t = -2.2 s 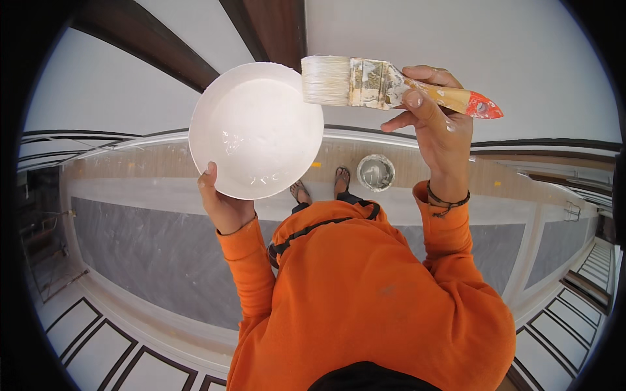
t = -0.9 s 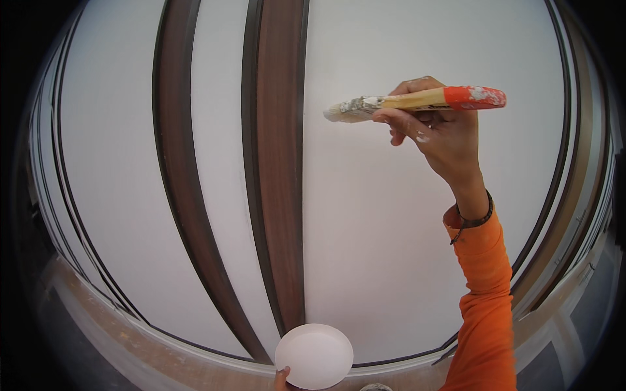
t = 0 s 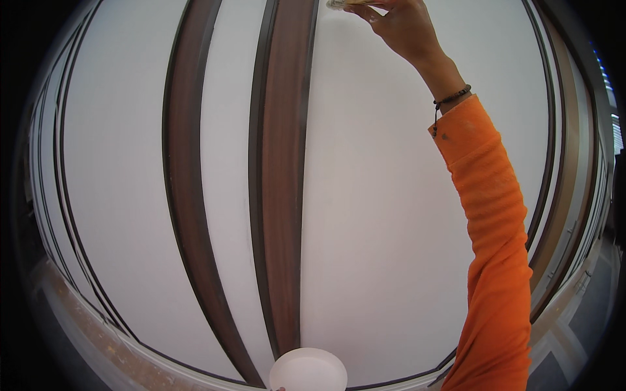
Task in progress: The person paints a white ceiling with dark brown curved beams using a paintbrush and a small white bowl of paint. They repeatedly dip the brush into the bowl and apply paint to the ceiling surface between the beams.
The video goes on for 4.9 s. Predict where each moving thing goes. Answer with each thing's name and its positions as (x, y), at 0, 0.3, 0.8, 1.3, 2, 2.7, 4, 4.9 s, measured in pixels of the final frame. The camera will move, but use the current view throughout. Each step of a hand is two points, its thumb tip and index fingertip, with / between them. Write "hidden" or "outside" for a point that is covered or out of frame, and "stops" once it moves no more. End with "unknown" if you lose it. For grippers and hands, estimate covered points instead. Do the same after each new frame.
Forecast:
white paint bowl: (308, 373) (306, 378) (297, 382) (296, 385) (295, 390) (293, 387) outside outside
wooden paintbrush with red-tipped handle: (354, 3) (347, 18) (365, 71) (365, 10) (349, 191) (358, 23) (323, 142) (304, 280)
left hand: (279, 389)/(287, 384) outside/(285, 386) outside outside outside outside outside outside
right hand: (349, 9)/(343, 4) (343, 22)/(334, 15) (354, 70)/(349, 62) (345, 17)/(338, 10) (344, 177)/(331, 173) (334, 18)/(323, 11) (326, 141)/(311, 135) (314, 266)/(297, 265)

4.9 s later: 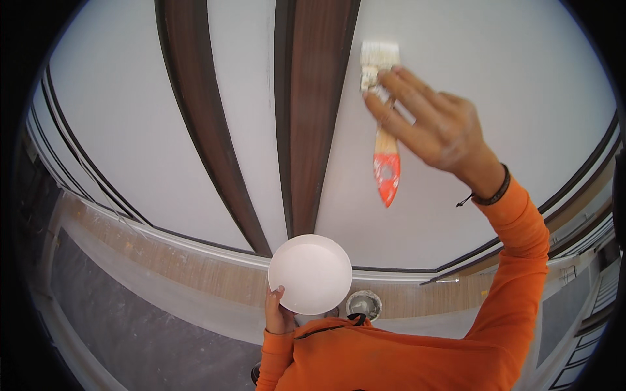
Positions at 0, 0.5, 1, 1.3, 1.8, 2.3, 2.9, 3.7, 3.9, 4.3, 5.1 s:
white paint bowl: (310, 275) (307, 276) (309, 276) (303, 277) (308, 275) (307, 272) (322, 273) (317, 268) (318, 274) (309, 279) (297, 273)
wooden paintbrush with red-tipped handle: (384, 119) (381, 186) (358, 208) (357, 239) (324, 267) (330, 269) (372, 241) (371, 257) (369, 264) (374, 253) (366, 236)
left hand: (279, 287)/(286, 273) (277, 286)/(283, 275) (279, 288)/(286, 277) (275, 288)/(281, 276) (282, 288)/(282, 273) (282, 286)/(284, 270) (295, 287)/(297, 271) (287, 273)/(298, 266) (286, 275)/(296, 266) (279, 274)/(287, 264) (268, 272)/(278, 265)
right hand: (400, 103)/(380, 96) (387, 175)/(371, 165) (366, 205)/(356, 199) (361, 237)/(355, 229) (319, 279)/(322, 268) (326, 277)/(324, 265) (365, 248)/(366, 234) (383, 250)/(377, 254) (378, 262)/(368, 257) (369, 259)/(377, 245) (356, 230)/(361, 224)

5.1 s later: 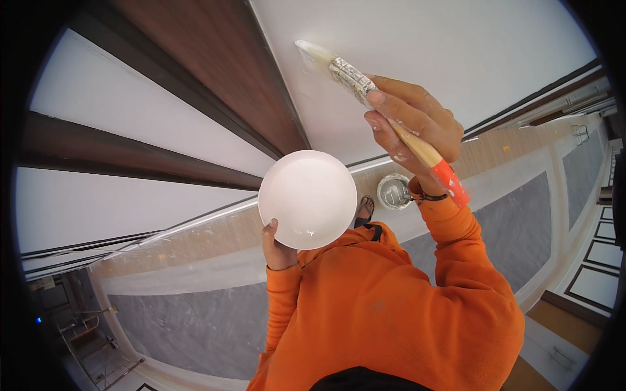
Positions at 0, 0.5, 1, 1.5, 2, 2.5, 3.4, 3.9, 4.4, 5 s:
white paint bowl: (307, 199) (299, 204) (295, 208) (278, 208) (285, 206) stops
wooden paintbrush with red-tipped handle: (383, 112) (358, 166) (379, 138) (374, 141) (389, 112) (382, 116) (383, 136) (408, 91) (394, 98) (385, 112)
left hand: (271, 220)/(281, 201) (268, 223)/(274, 205) (265, 228)/(270, 210) (254, 233)/(256, 214) (259, 230)/(262, 211) stops
right hand: (361, 109)/(365, 94) (354, 162)/(347, 154) (368, 132)/(365, 122) (361, 137)/(360, 127) (363, 100)/(369, 90) (363, 114)/(368, 103) (364, 128)/(366, 117) (383, 89)/(398, 73) (377, 93)/(383, 81) (371, 108)/(373, 95)

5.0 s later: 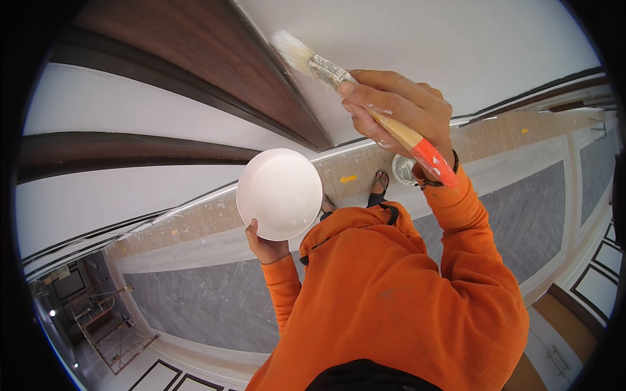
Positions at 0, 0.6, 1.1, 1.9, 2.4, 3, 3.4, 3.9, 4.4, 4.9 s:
wooden paintbrush with red-tipped handle: (363, 105) (358, 123) (355, 133) (374, 125) (385, 125) (426, 77) (386, 129) (397, 97) (401, 94) (371, 124)
right hand: (348, 99)/(341, 86) (346, 120)/(343, 107) (348, 131)/(343, 120) (366, 123)/(356, 111) (378, 123)/(364, 110) (422, 87)/(397, 64) (388, 127)/(371, 117) (396, 97)/(368, 85) (393, 85)/(373, 76) (368, 130)/(352, 118)

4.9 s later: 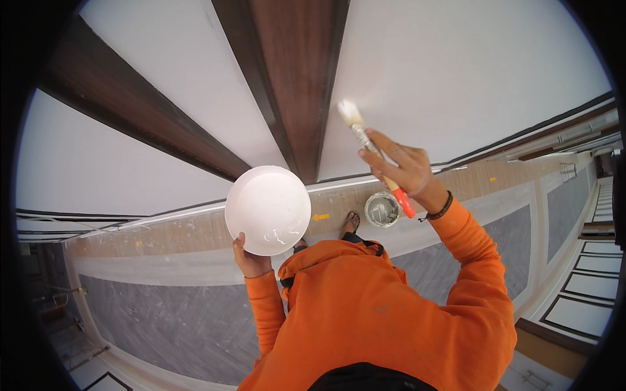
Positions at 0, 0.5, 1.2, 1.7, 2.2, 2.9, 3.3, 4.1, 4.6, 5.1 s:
white paint bowl: (268, 210) (266, 207) (266, 205) (273, 200) (276, 199) (275, 197) (281, 201) (290, 175) hidden hidden
wooden paintbrush with red-tipped handle: (377, 157) (389, 139) (518, 53) (423, 130) hidden outside hidden hidden hidden hidden
left hand: (238, 234)/(245, 217) (238, 230)/(243, 209) (238, 229)/(242, 208) (242, 221)/(248, 201) (245, 220)/(252, 202) (244, 219)/(249, 196) (246, 222)/(254, 200) (267, 202)/(270, 192) unknown
right hand: (372, 162)/(363, 149) (380, 137)/(372, 127) (499, 46)/(495, 6) (416, 130)/(406, 117) unknown

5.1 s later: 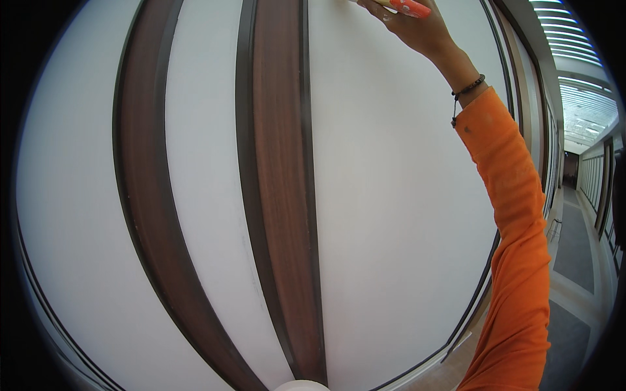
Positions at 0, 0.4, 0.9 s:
wooden paintbrush with red-tipped handle: (391, 4) (328, 56) (259, 154)
right hand: outside (305, 60)/(300, 56) (260, 153)/(255, 151)

